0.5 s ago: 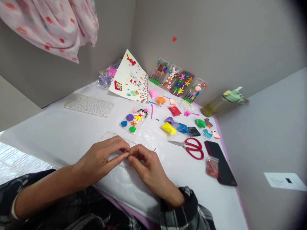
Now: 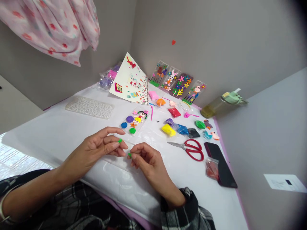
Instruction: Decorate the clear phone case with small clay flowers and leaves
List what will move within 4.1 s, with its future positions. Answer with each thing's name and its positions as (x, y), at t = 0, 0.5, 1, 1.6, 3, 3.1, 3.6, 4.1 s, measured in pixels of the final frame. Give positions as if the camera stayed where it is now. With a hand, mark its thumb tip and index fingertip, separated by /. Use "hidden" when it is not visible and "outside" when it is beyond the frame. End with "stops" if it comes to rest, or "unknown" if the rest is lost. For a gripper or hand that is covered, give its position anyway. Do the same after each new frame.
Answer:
small green clay leaf: (120, 141) (113, 142) (108, 136) hidden hidden hidden (109, 141) hidden
left hand: (122, 143)/(124, 136) (116, 139)/(121, 143) (109, 132)/(110, 135) (110, 133)/(106, 143) (105, 134)/(104, 139) (107, 138)/(107, 137) (107, 142)/(110, 139) (108, 143)/(110, 145)

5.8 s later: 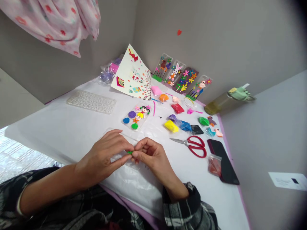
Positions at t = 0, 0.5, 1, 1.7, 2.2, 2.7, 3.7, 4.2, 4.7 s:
green clay lump: (130, 153) (131, 164) (135, 154) (134, 152) (137, 150) (139, 150) (144, 150) (142, 151) hidden
small green clay leaf: hidden (122, 142) (121, 142) (120, 142) (129, 146) hidden hidden hidden (135, 145)
left hand: (130, 151)/(133, 154) (121, 141)/(124, 142) (120, 142)/(124, 142) (121, 138)/(125, 143) (130, 146)/(131, 144) (132, 149)/(135, 149) (137, 142)/(150, 146) (135, 144)/(143, 151) (133, 144)/(139, 148)
right hand: (127, 156)/(136, 152) (128, 168)/(131, 161) (133, 150)/(132, 153) (132, 150)/(132, 151) (128, 153)/(135, 150) (134, 148)/(135, 152) (146, 145)/(137, 146) (142, 150)/(137, 148) (138, 149)/(139, 150)

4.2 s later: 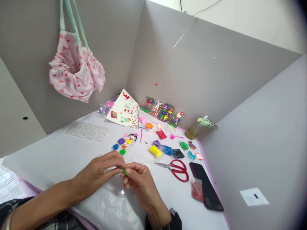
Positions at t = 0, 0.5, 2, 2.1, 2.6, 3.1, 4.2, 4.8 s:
green clay lump: (125, 172) hidden hidden hidden (113, 171) hidden hidden (116, 175)
small green clay leaf: hidden (121, 168) (98, 162) (99, 162) (100, 163) (102, 167) stops
left hand: (120, 166)/(126, 172) (118, 166)/(124, 170) (98, 160)/(97, 163) (98, 160)/(91, 171) (98, 160)/(99, 162) (98, 163)/(99, 168) (95, 159)/(98, 161) (95, 166)/(100, 162)
right hand: (124, 168)/(122, 169) (121, 168)/(123, 172) (107, 155)/(111, 171) (100, 159)/(107, 170) (99, 169)/(98, 160) (103, 163)/(98, 167) (108, 165)/(105, 172) (107, 177)/(106, 173)

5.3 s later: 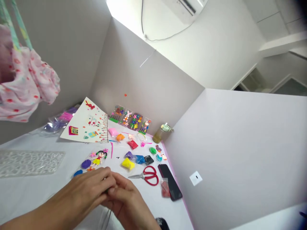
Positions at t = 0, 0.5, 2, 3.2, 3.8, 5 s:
bag of green clay: (153, 151) (153, 151) (131, 140) (124, 140) (124, 140) (126, 138)
right hand: (103, 194)/(98, 175) (154, 140)/(155, 139) (135, 141)/(132, 134) (125, 146)/(128, 134) (127, 145)/(126, 152) (127, 145)/(127, 151)

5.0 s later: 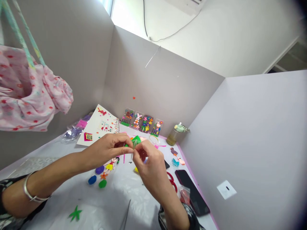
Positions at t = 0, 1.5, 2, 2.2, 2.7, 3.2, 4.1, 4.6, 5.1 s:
bag of green clay: (136, 142) (135, 156) (137, 157) (136, 155) (135, 157) (129, 159) (129, 204) (126, 192) (135, 153)
left hand: (134, 147)/(128, 154) (133, 153)/(135, 157) (133, 154)/(140, 156) (130, 152)/(134, 160) (133, 158)/(132, 165) (132, 149)/(131, 155) (130, 142)/(130, 142) (134, 171)/(138, 165) (136, 150)/(136, 149)
right hand: (136, 151)/(136, 157) (137, 151)/(140, 156) (140, 152)/(142, 155) (138, 154)/(140, 157) (138, 156)/(138, 159) (130, 150)/(134, 155) (124, 188)/(126, 186) (137, 201)/(129, 193) (140, 156)/(140, 147)

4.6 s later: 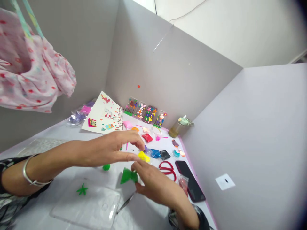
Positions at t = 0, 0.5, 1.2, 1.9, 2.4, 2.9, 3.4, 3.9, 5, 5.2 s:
bag of green clay: (129, 176) (141, 140) (137, 146) (136, 150) (137, 147) (138, 146) (136, 150) (136, 149) (166, 142) (166, 142)
bag of bright red clay: (147, 137) (147, 137) (147, 137) (147, 137) hidden hidden hidden hidden (146, 133) (142, 128)
left hand: (138, 158)/(142, 152) (142, 137)/(141, 137) (141, 139)/(141, 137) (140, 139)/(139, 142) (138, 135)/(135, 140) (137, 134)/(133, 141) (138, 138)/(133, 143) (136, 135)/(131, 141) (131, 127)/(132, 128) (132, 127)/(130, 128)
right hand: (139, 184)/(132, 177) (146, 144)/(146, 135) (146, 141)/(146, 148) (144, 142)/(144, 149) (142, 141)/(141, 148) (145, 141)/(145, 146) (139, 140)/(140, 147) (143, 138)/(138, 143) (146, 136)/(146, 127) (145, 134)/(142, 120)

